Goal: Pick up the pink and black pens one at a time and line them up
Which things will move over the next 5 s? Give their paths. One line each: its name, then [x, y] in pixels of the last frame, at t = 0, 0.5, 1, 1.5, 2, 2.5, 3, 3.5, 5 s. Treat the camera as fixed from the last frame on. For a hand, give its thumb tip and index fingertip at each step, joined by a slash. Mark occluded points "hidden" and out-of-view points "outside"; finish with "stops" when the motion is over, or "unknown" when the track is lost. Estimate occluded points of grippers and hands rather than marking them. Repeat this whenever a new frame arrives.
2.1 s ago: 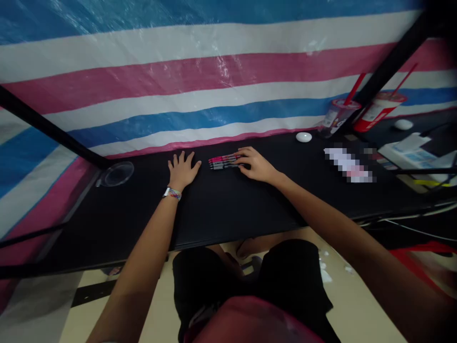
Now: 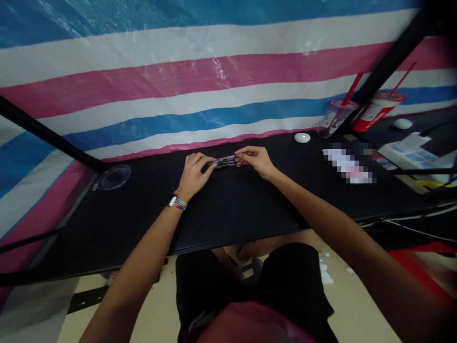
black pen: [226, 159] [225, 159] [223, 157] [224, 156] [225, 155] [224, 155] [225, 149] [224, 150] [226, 157]
left hand: [216, 165]/[216, 162] [216, 164]/[218, 166] [212, 164]/[208, 148] [210, 158]/[210, 156] [210, 160]/[210, 158] [205, 155]/[206, 170] [201, 155]/[204, 151] [203, 156]/[201, 153] [217, 165]/[208, 145]
right hand: [236, 155]/[235, 154] [236, 157]/[235, 155] [236, 154]/[236, 153] [237, 154]/[236, 152] [238, 152]/[237, 151] [239, 151]/[238, 151] [248, 144]/[249, 145] [251, 145]/[250, 145] [240, 153]/[239, 152]

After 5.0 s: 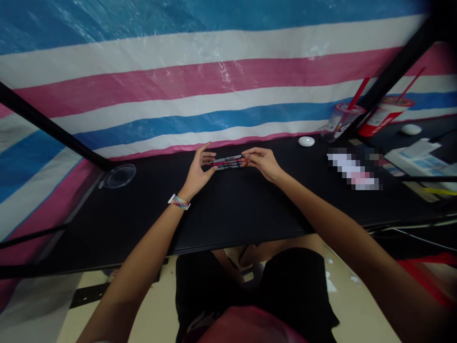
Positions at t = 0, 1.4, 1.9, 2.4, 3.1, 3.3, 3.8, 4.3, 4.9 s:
left hand: [220, 166]/[212, 146] [219, 162]/[219, 159] stops

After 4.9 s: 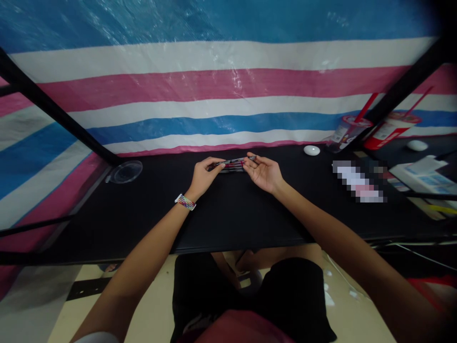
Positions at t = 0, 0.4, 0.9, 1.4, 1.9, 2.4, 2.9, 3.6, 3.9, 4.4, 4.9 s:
black pen: [233, 160] [233, 160] [232, 158] [232, 159] [230, 160] [232, 161] [232, 161] [233, 168] [233, 174] [233, 172] [234, 177]
black pen: [233, 172] [233, 172] [233, 172] [233, 172] [233, 172] [233, 172] [233, 172] [234, 179] [234, 187] [235, 187] [236, 192]
bunch of pink and black pens: [233, 168] [233, 168] [233, 168] [233, 168] [233, 168] [233, 168] [233, 168] [234, 173] [233, 181] [234, 179] [235, 183]
left hand: [225, 164]/[226, 162] [226, 165]/[226, 162] [222, 162]/[223, 158] [219, 160]/[220, 159] [216, 162]/[219, 158] [213, 160]/[218, 155] [203, 148]/[210, 145] [212, 155]/[222, 153] [213, 162]/[224, 159] [220, 158]/[227, 158] [219, 162]/[230, 164]
right hand: [255, 157]/[249, 153] [254, 158]/[250, 153] [248, 158]/[245, 154] [246, 158]/[240, 155] [244, 162]/[236, 159] [248, 159]/[242, 154] [247, 151]/[242, 147] [245, 159]/[238, 156] [244, 166]/[237, 162] [244, 163]/[236, 159] [245, 168]/[238, 164]

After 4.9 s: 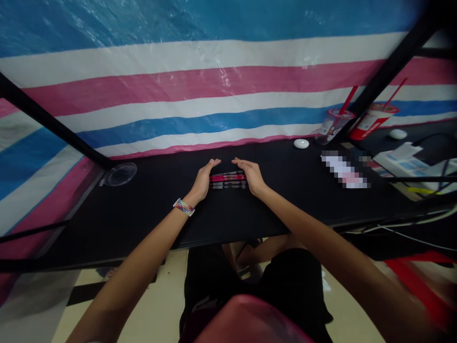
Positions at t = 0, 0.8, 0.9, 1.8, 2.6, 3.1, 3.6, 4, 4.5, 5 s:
black pen: [228, 187] [229, 187] [229, 187] [230, 182] [226, 155] stops
left hand: [212, 160]/[223, 161] [218, 175]/[224, 173] [217, 174]/[224, 173] [220, 169]/[225, 172] [215, 155]/[218, 157] [213, 155]/[214, 161] [218, 162]/[220, 159] [218, 163]/[221, 162] [213, 157]/[214, 167] [214, 160]/[213, 161]
right hand: [238, 164]/[231, 161] [239, 185]/[230, 178] [237, 187]/[229, 182] [239, 180]/[236, 180] [234, 153]/[235, 153] [233, 155]/[233, 153] [235, 157]/[234, 155] stops

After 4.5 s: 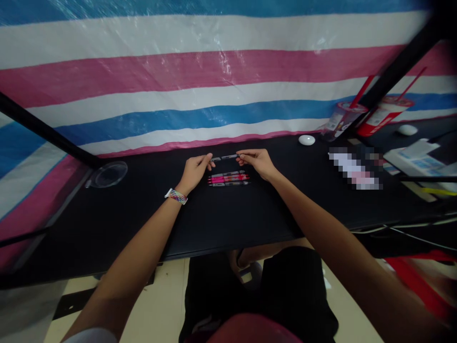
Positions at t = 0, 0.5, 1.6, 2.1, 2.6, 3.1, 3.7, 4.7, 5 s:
left hand: [212, 156]/[214, 167] [213, 158]/[212, 160] [207, 156]/[206, 153] [206, 155]/[205, 153] [211, 158]/[210, 156] [212, 156]/[213, 152] stops
right hand: [238, 156]/[236, 154] [239, 155]/[238, 153] [246, 151]/[245, 150] [251, 150]/[249, 148] [242, 155]/[241, 152] [241, 155]/[239, 152] [239, 156]/[237, 154] [248, 150]/[236, 149] [247, 149]/[237, 147]

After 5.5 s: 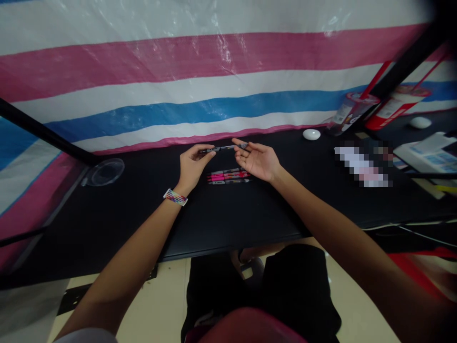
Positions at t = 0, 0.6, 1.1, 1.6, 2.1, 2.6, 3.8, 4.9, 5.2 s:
black pen: [225, 148] [225, 146] [226, 146] [227, 147] [230, 148] [231, 149] [227, 150] [228, 167] [228, 167]
left hand: [215, 152]/[213, 147] [216, 152]/[214, 147] [217, 152]/[216, 148] [218, 153]/[216, 148] [220, 154]/[218, 150] [221, 155]/[220, 151] [216, 151]/[214, 144] [218, 168]/[217, 170] [217, 168]/[217, 170]
right hand: [247, 143]/[234, 142] [248, 138]/[235, 141] [250, 137]/[236, 140] [248, 137]/[235, 141] [246, 135]/[235, 138] [247, 137]/[240, 136] [241, 148]/[243, 147] [242, 166]/[238, 168] [243, 166]/[238, 169]

